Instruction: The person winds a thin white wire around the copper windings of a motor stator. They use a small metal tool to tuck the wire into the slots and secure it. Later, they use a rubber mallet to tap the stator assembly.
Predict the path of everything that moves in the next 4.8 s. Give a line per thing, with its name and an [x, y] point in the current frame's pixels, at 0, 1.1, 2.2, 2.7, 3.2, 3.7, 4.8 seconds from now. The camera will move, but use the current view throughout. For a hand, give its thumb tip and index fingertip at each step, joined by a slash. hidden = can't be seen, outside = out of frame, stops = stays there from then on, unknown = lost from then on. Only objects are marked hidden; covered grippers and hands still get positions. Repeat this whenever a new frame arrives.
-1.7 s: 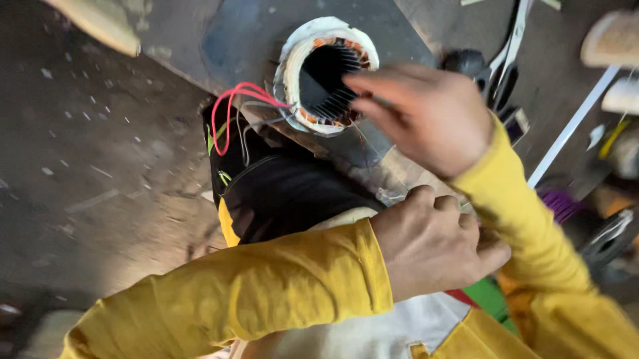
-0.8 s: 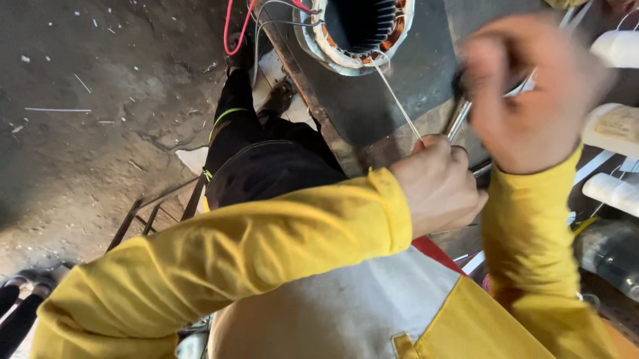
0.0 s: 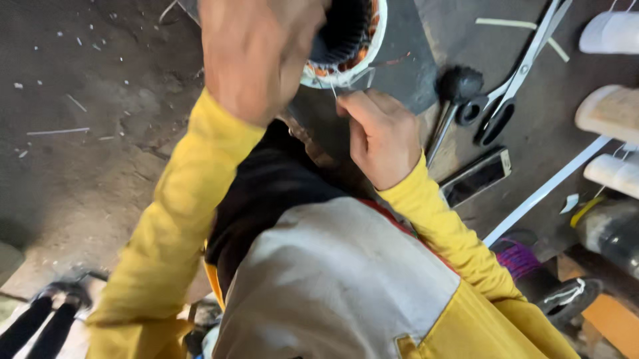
motor stator with copper windings: hidden [315, 23] outside [321, 4] outside outside [315, 0]
thin white binding thread: [334, 95] [354, 101] [329, 66] [349, 100] [359, 134] [357, 95] [380, 26]
right hand: [356, 111]/[341, 103] [376, 102]/[383, 74] [314, 100]/[349, 71] [372, 131]/[368, 130] [411, 224]/[411, 224] [337, 116]/[363, 83] [403, 78]/[385, 49]

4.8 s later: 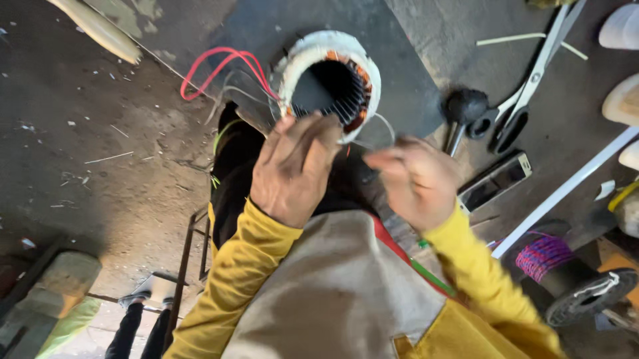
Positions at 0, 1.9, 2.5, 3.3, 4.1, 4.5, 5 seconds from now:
motor stator with copper windings: [327, 88] [341, 118] [338, 109] [347, 115] [334, 77] [341, 92] [340, 105]
thin white binding thread: [384, 122] hidden hidden [364, 173] [389, 112] [389, 132] [480, 238]
copper wire lacing needle: [348, 150] [355, 162] [356, 150] [360, 165] hidden hidden hidden
left hand: [332, 145]/[334, 123] [335, 137]/[332, 129] [341, 148]/[328, 114] [330, 145]/[335, 119] [343, 140]/[350, 113] [347, 147]/[352, 120] [338, 151]/[346, 142]
right hand: [409, 165]/[391, 139] [350, 135]/[357, 118] [348, 126]/[356, 111] [370, 140]/[371, 134] [347, 139]/[341, 146] [357, 136]/[354, 135] [559, 287]/[533, 289]

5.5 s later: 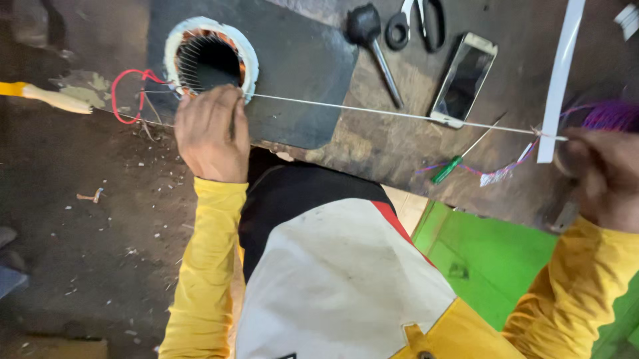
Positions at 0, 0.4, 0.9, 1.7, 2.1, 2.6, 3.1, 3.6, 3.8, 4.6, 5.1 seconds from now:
motor stator with copper windings: [211, 63] [200, 72] [210, 90] [207, 88] [230, 81] [231, 63] [225, 63] [228, 61] [223, 67] [232, 63] [231, 72]
thin white binding thread: [399, 114] [355, 105] [300, 76] [294, 67] [276, 132] [253, 128] [265, 86] [278, 40] [273, 40] [254, 40] [252, 59]
copper wire lacing needle: hidden hidden [275, 79] [267, 79] [257, 89] [224, 107] hidden hidden hidden hidden hidden
left hand: [241, 102]/[237, 91] [241, 106]/[240, 96] [248, 105]/[245, 94] [246, 105]/[244, 92] [241, 100]/[240, 83] [234, 112]/[229, 89] [237, 110]/[227, 97] [232, 105]/[220, 89] [230, 108]/[220, 88] [228, 107]/[211, 91] [215, 108]/[203, 94]
right hand: [567, 151]/[574, 137] [388, 115]/[397, 112] [294, 104]/[302, 96] [277, 110]/[287, 106] [271, 143]/[286, 103] [217, 69]/[224, 55] outside [313, 53]/outside [245, 102]/[221, 75] [247, 93]/[222, 76] [258, 101]/[253, 40]

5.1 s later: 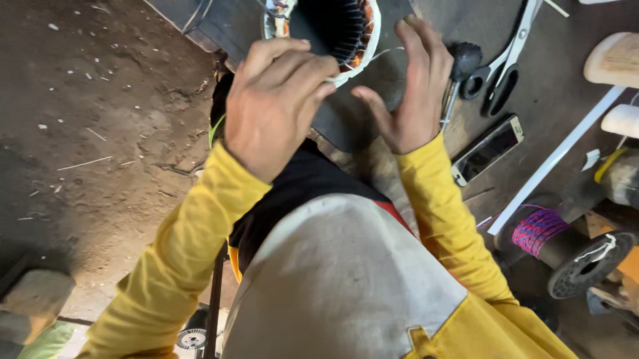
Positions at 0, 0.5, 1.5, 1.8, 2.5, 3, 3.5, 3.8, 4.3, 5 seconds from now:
motor stator with copper windings: [323, 30] [320, 24] [322, 35] [298, 27] stops
thin white binding thread: [387, 51] [366, 97] [368, 93] [409, 47] outside [435, 137] [493, 164] [463, 173] [450, 151] [451, 106]
copper wire lacing needle: hidden [394, 65] hidden hidden hidden [373, 148] [444, 200] [426, 178] [378, 101] [377, 95]
left hand: [327, 85]/[328, 65] [344, 71]/[338, 63] [355, 85]/[368, 51] [411, 4]/outside outside [449, 98]/[471, 93] [457, 84]/[464, 91] [452, 78]/[440, 77] [427, 60]/[398, 46] [450, 47]/[413, 38]
right hand: [353, 89]/[402, 32] [383, 121]/[373, 138] [411, 121]/[374, 146] [416, 87]/[434, 56] [344, 102]/[353, 80] [416, 173]/[410, 168] [440, 202]/[449, 204] [393, 154]/[399, 151] [364, 94]/[371, 91] [364, 101]/[367, 93]

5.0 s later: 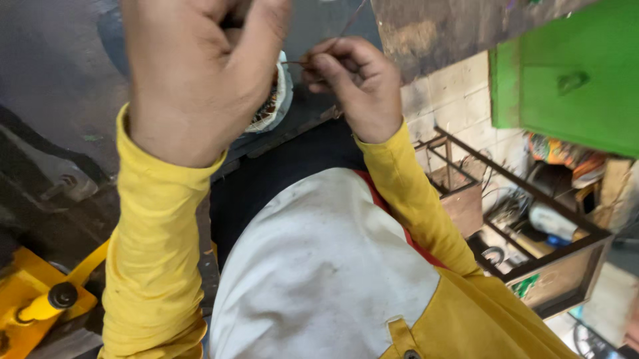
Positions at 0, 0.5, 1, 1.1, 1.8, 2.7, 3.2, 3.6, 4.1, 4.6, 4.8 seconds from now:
motor stator with copper windings: [266, 98] [266, 98] [266, 98] [266, 98] [266, 98] [266, 98] [238, 57] [229, 61] [228, 53] [239, 68] [244, 68]
thin white binding thread: [310, 16] [209, 6] [74, 32] [123, 37] [285, 103] [302, 76] [281, 53] outside outside [303, 84] [292, 75]
copper wire lacing needle: [321, 48] [344, 22] hidden hidden hidden [202, 76] [202, 76] hidden hidden hidden hidden
left hand: outside/[253, 39] [244, 36]/[248, 19] [179, 34]/[167, 23] [218, 41]/[209, 20] [419, 56]/[416, 56] [434, 34]/[417, 31] [282, 99]/[258, 80] [286, 101]/[264, 85] [281, 103]/[268, 92] [285, 116]/[274, 113] [285, 110]/[272, 107]
right hand: [326, 58]/[320, 49] [349, 53]/[348, 45] [337, 71]/[337, 61] [329, 78]/[328, 69] [255, 83]/[251, 82] [311, 68]/[312, 86] [329, 72]/[307, 79] [248, 56]/[221, 73] outside [320, 79]/[316, 73] [327, 44]/[339, 64]

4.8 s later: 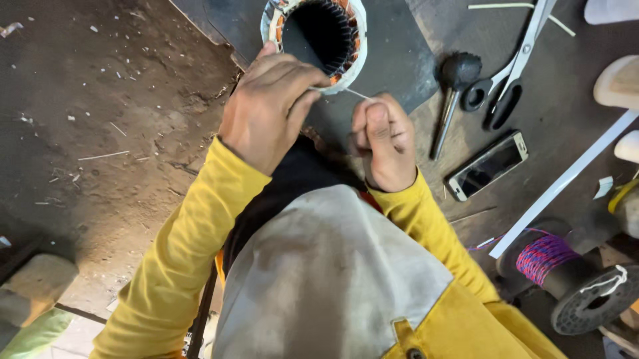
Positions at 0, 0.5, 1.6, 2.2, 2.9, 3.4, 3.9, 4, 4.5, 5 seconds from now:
motor stator with copper windings: [315, 40] [314, 45] [283, 7] [271, 4] [310, 58] [315, 55] [308, 39] [309, 30] [308, 20] [307, 26]
thin white binding thread: [357, 95] [349, 85] [412, 155] [359, 111] [365, 157] [347, 136] [321, 122] [321, 122] [353, 125] [373, 127]
copper wire lacing needle: hidden hidden hidden [356, 104] [362, 139] [348, 114] [323, 86] [324, 90] [316, 68] hidden
left hand: [317, 96]/[318, 83] [323, 82]/[322, 67] [324, 80]/[332, 71] [313, 82]/[317, 67] [302, 57]/[320, 51] [296, 66]/[317, 51] [296, 91]/[312, 64] [298, 92]/[314, 68] [293, 92]/[306, 67] [290, 89]/[302, 68]
right hand: [381, 116]/[363, 131] [433, 90]/[412, 119] [497, 229]/[496, 227] [364, 112]/[363, 107] [349, 145]/[355, 146] [339, 122]/[356, 125] [393, 115]/[385, 92] [394, 78]/[383, 57] [358, 52]/[348, 57] [446, 143]/[450, 120]

